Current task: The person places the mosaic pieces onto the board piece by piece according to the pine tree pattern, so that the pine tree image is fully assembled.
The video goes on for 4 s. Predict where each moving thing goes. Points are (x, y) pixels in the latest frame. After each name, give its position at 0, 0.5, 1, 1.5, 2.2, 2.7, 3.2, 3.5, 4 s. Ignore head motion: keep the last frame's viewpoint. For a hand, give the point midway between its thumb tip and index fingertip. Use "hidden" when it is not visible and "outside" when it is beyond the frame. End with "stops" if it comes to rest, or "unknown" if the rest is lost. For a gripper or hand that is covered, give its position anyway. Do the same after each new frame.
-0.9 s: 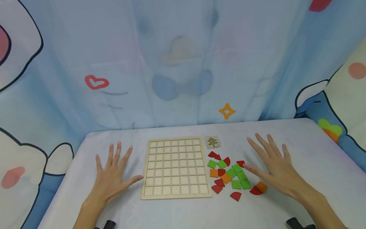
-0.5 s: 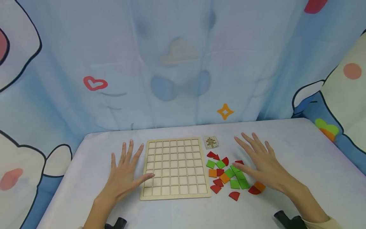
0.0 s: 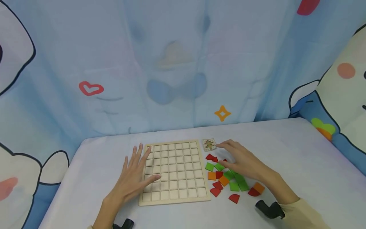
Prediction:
small red triangle tile: (215, 160) (215, 160) (215, 159) (216, 159) (215, 159) (216, 157) (214, 152) (196, 150) (176, 145)
left hand: (166, 159) (161, 164) (159, 162) stops
right hand: (226, 153) (221, 159) (222, 160) (222, 158) (222, 158) (224, 158) (221, 154) (206, 149) (185, 145)

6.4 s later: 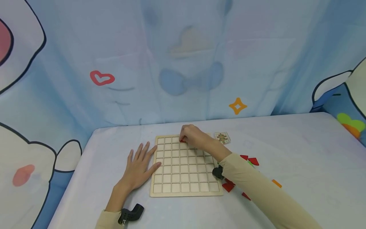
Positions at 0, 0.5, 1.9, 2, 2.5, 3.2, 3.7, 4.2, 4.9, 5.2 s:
red quarter-circle tile: hidden hidden (221, 152) (221, 152) (222, 151) (222, 150) (206, 145) (179, 146) stops
right hand: (190, 140) (208, 146) (228, 155) (228, 154) (229, 152) (229, 151) (214, 148) (189, 145) (185, 145) (185, 144)

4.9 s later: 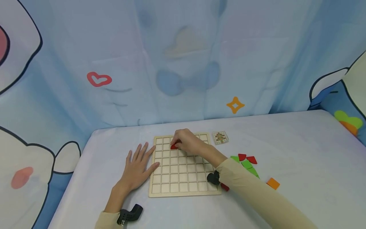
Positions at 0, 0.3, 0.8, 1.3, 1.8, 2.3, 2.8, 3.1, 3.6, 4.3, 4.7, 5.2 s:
green square tile: (235, 158) (235, 158) (235, 158) (235, 158) (235, 158) (235, 158) (235, 158) (235, 160) (235, 160) (228, 156) (199, 146) (182, 144)
right hand: (184, 144) (184, 144) (183, 145) (184, 146) (209, 146) (240, 162) (241, 162) (241, 162) (241, 161) (235, 155) (208, 146) (190, 143)

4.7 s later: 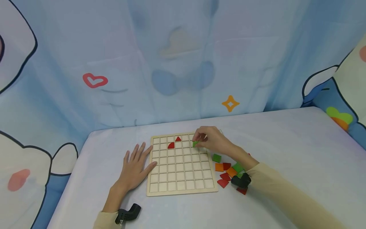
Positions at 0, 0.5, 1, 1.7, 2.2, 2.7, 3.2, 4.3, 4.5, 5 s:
green square tile: (196, 144) (179, 143) stops
right hand: (204, 144) (187, 142) (187, 143) (187, 142) (186, 143) (187, 144) (192, 149) (239, 154) stops

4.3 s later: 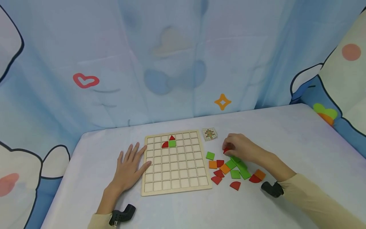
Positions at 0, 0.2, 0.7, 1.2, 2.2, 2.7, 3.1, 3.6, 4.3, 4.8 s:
red quarter-circle tile: (227, 150) (227, 149) (227, 148) (226, 148) (188, 142) (184, 141) (179, 142) stops
right hand: (232, 151) (231, 150) (232, 151) (230, 151) (196, 143) (191, 141) (187, 140) (187, 140) (187, 140) (204, 143)

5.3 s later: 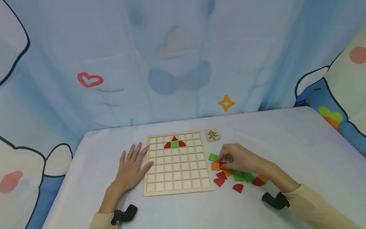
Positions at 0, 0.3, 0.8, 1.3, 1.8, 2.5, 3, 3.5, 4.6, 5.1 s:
red quarter-circle tile: (222, 165) (223, 164) (223, 164) (223, 165) (192, 156) (161, 153) stops
right hand: (227, 165) (227, 165) (228, 165) (229, 166) (199, 158) (171, 150) (169, 151) (169, 151) (172, 154) (204, 162)

